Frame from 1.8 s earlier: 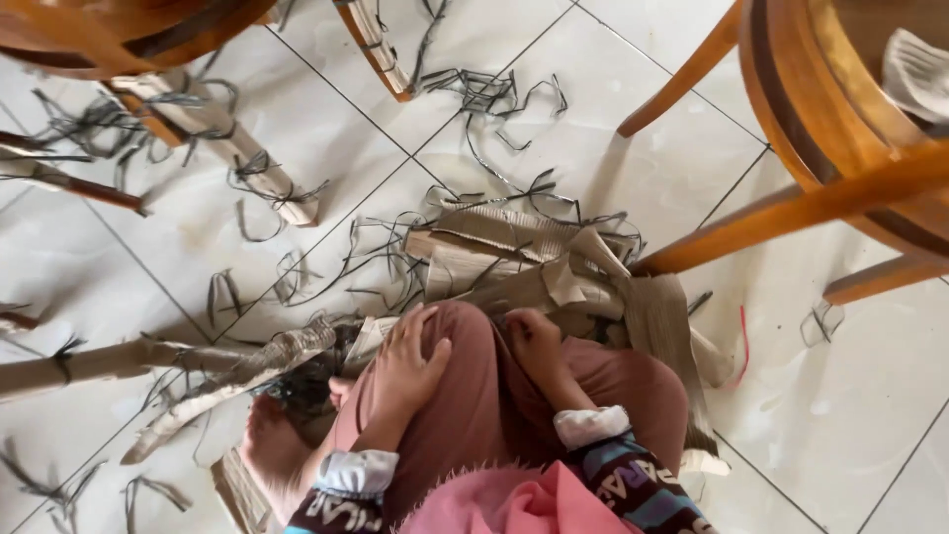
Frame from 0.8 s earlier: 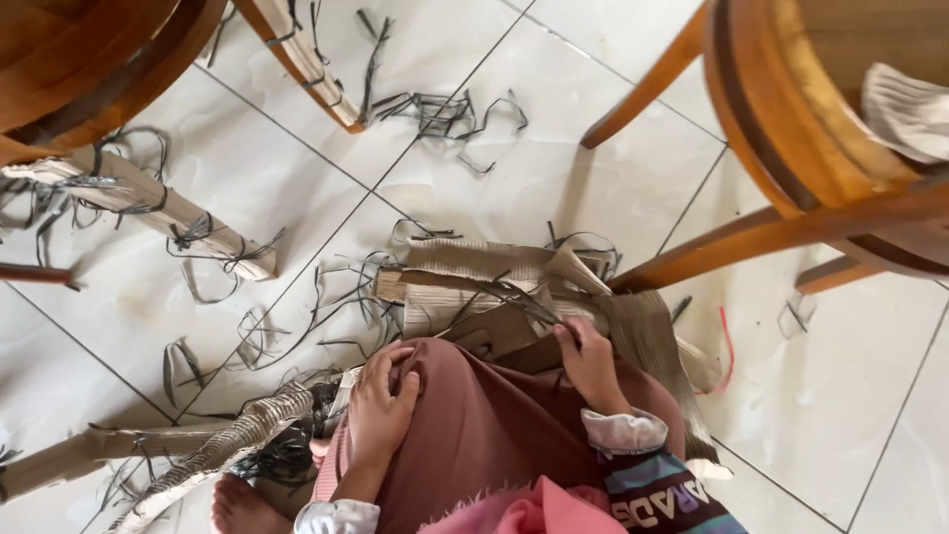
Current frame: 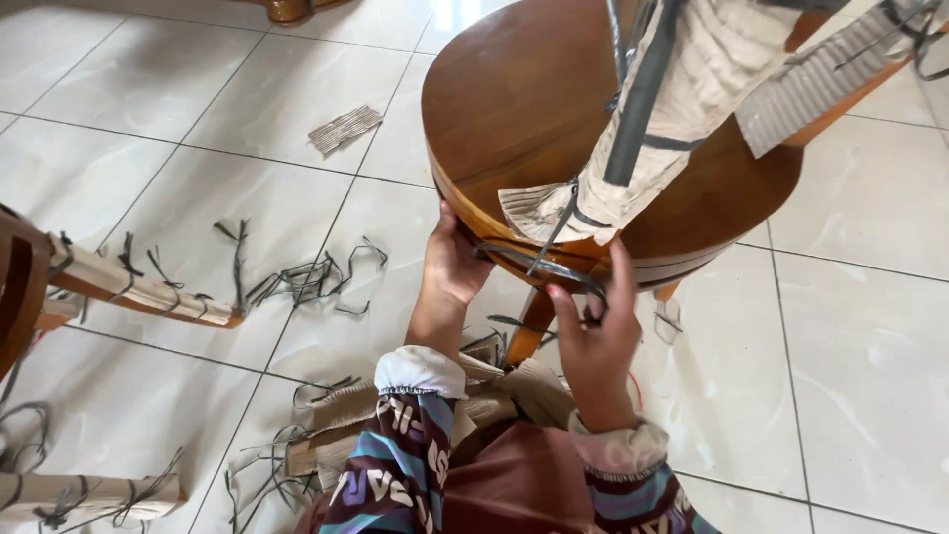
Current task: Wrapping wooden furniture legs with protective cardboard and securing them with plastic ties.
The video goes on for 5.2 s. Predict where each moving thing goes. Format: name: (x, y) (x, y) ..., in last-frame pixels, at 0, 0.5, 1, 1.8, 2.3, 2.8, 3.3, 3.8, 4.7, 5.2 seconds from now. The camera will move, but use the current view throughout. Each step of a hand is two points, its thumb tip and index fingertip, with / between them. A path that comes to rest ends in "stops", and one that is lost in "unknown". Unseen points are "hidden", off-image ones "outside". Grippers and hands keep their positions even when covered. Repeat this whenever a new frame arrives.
round wooden chair: (593, 141) (504, 128) (410, 197) (353, 227) (322, 264) (360, 300) stops
pale cardboard wrapping piece: hidden hidden hidden hidden hidden hidden (403, 453) (373, 493) (333, 495) (380, 482)
black plastic tie: (537, 263) (506, 247) (500, 311) (388, 403) (419, 427) (439, 455) (448, 462) (415, 491) (329, 450) (369, 453)
left hand: (439, 210)/(476, 212) (441, 238)/(454, 219) (432, 326)/(426, 302) (316, 336)/(338, 330) (359, 391)/(372, 374) outside/(327, 513) outside outside outside outside
right hand: (560, 285)/(625, 246) (547, 254)/(596, 210) (542, 295)/(576, 245) (422, 374)/(405, 328) (473, 365)/(426, 332) (480, 419)/(483, 386) (466, 482)/(452, 457) (422, 483)/(403, 470) (335, 457)/(339, 459) (402, 477)/(400, 473)

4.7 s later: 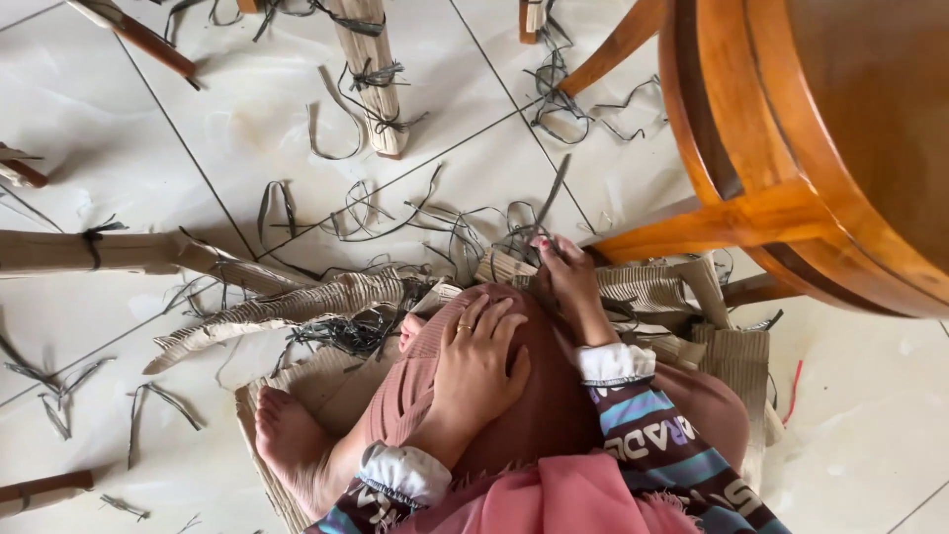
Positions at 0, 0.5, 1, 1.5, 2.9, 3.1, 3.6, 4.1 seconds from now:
pale cardboard wrapping piece: (512, 270) (556, 293) (625, 292) (641, 263) (603, 260) (620, 265) (681, 246) (685, 231)
black plastic tie: (537, 234) (606, 270) (698, 319) hidden hidden hidden hidden (734, 272)
left hand: (523, 351)/(523, 318) (531, 352)/(530, 319) (624, 296)/(604, 246) (626, 258)/(600, 217) (561, 246)/(546, 253) (586, 247)/(575, 245) (666, 228)/(653, 180) (670, 234)/(675, 189)
right hand: (543, 245)/(535, 247) (571, 304)/(570, 299) (686, 294)/(676, 283) (710, 318)/(711, 306) (538, 300)/(549, 284) (542, 324)/(541, 315) (677, 327)/(652, 336) (832, 281)/(790, 273)

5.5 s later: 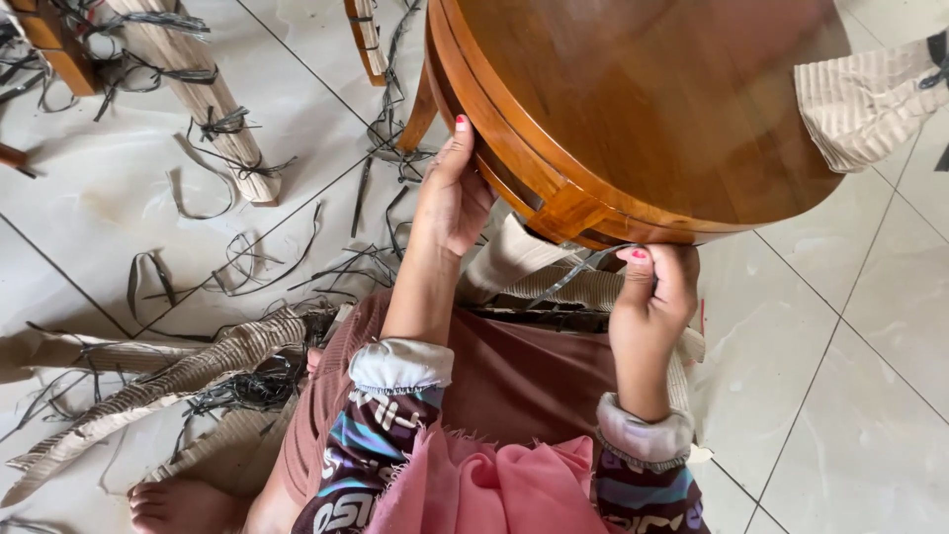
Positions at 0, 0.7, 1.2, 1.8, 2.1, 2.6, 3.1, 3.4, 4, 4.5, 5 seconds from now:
round wooden chair: (623, 111) (602, 145) (550, 201) stops
pale cardboard wrapping piece: (512, 255) (512, 255) (511, 254) (486, 254) (488, 254) (514, 236) stops
black plastic tie: (571, 273) (573, 264) (567, 275) (548, 238) (474, 217) (517, 252) (551, 267) (547, 272) (536, 277) (525, 266) (531, 254)
left hand: (448, 121)/(486, 113) (417, 159)/(447, 140) (498, 259)/(475, 211) (460, 186)/(479, 201) (440, 189)/(458, 179) (495, 261)/(507, 255) (518, 261)/(524, 255) (517, 263)/(526, 253) (519, 275)/(531, 263) (520, 273)/(525, 272) (514, 278)/(523, 280)
right hand: (641, 242)/(620, 252) (629, 235)/(616, 241) (617, 289)/(604, 287) (560, 240)/(554, 258) (562, 242)/(548, 222) (521, 256)/(544, 231) (539, 282)/(527, 284) (533, 281)/(521, 282) (536, 287)/(534, 263) (525, 256)/(525, 262) (530, 270)/(525, 255)

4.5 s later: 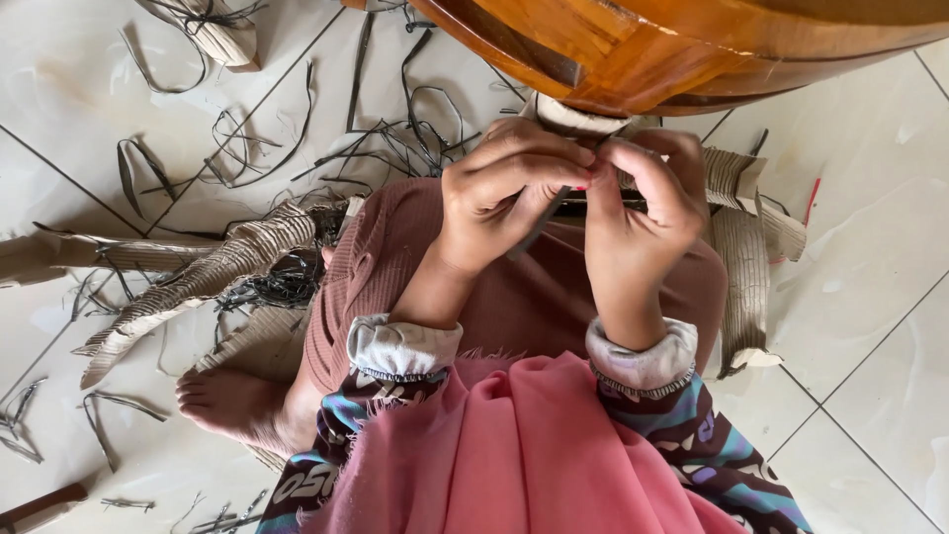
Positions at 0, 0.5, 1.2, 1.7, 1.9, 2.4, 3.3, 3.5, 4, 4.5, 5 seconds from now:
black plastic tie: (590, 160) (602, 142) (593, 156) (572, 130) (579, 130) (555, 139) (596, 125) (608, 147) (588, 131) (593, 132) (597, 139)
left hand: (582, 173)/(591, 171) (573, 179)/(587, 182) (553, 162)/(578, 165) (530, 135)/(529, 170) (521, 128)/(526, 155) (572, 153)/(550, 123) (581, 157)/(596, 137) (598, 153)/(598, 136) (568, 143)/(562, 137) (564, 176)/(592, 118) (583, 156)/(557, 108)
right hand: (592, 144)/(591, 153) (597, 165)/(592, 142) (672, 160)/(628, 161) (626, 127)/(617, 152) (618, 120)/(609, 139) (614, 119)/(604, 124) (597, 177)/(590, 184) (611, 152)/(632, 139) (598, 141)/(601, 142) (595, 142)/(592, 139) (603, 140)/(587, 145)

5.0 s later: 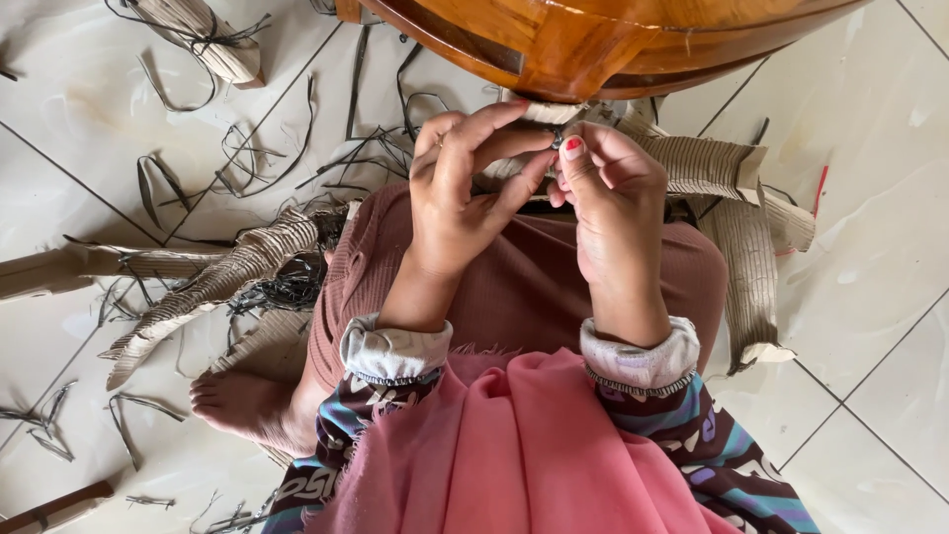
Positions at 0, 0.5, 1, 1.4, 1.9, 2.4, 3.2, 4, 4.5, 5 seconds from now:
black plastic tie: hidden hidden hidden (590, 204) (626, 191) (636, 140) (480, 115) (514, 198) (519, 191) (524, 164)
left hand: (548, 155)/(514, 110) (530, 140)/(497, 127) (499, 152)/(481, 150) (509, 202)/(506, 188) (507, 196)/(510, 184) (490, 176)/(483, 163) (449, 101)/(465, 80) (516, 178)/(536, 179) (517, 179)/(522, 175) (511, 164)/(509, 156)
right hand: (570, 139)/(557, 145) (573, 138)/(572, 129) (654, 146)/(661, 125) (614, 212)/(611, 187) (632, 175)/(624, 179) (637, 132)/(631, 139) (573, 135)/(572, 138) (510, 209)/(502, 212) (524, 188)/(523, 191) (547, 194)/(516, 193)

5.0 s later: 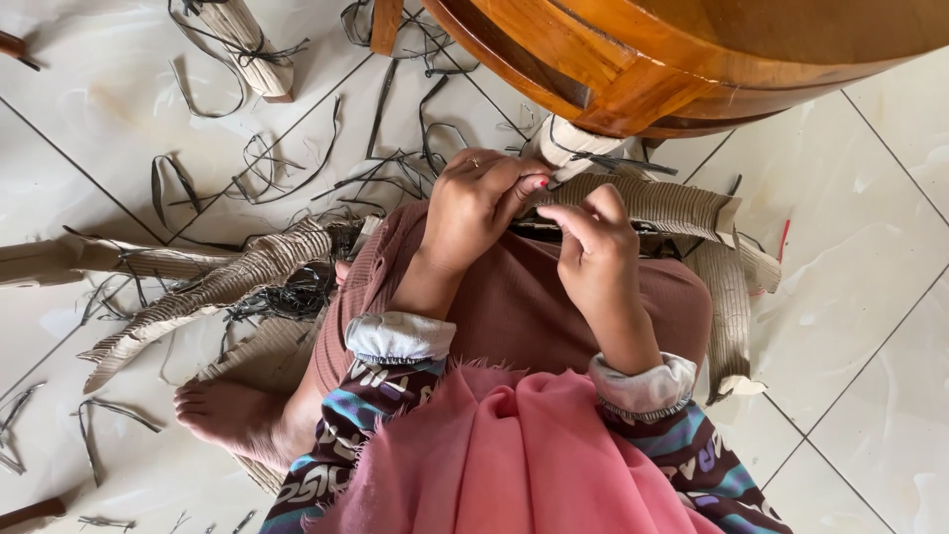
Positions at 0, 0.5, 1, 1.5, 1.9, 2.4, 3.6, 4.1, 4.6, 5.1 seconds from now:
black plastic tie: (555, 181) (540, 217) (545, 212) (548, 207) (552, 225) (550, 228) (550, 181) (563, 194) (563, 210) (559, 209)
left hand: (544, 180)/(541, 173) (543, 180)/(534, 182) (543, 201)/(538, 207) (540, 211)/(536, 208) (542, 232)/(538, 230) (544, 220)/(527, 249) (538, 187)/(530, 199) (546, 195)/(560, 191) (565, 196)/(562, 189) (569, 192)/(558, 186)
right hand: (569, 211)/(542, 207) (572, 228)/(552, 229) (548, 187)/(561, 187) (561, 202)/(569, 186) (580, 214)/(574, 211) (594, 207)/(591, 211) (584, 175)/(573, 186) (590, 183)/(578, 194) (589, 188)/(577, 200) (569, 208)/(556, 220)

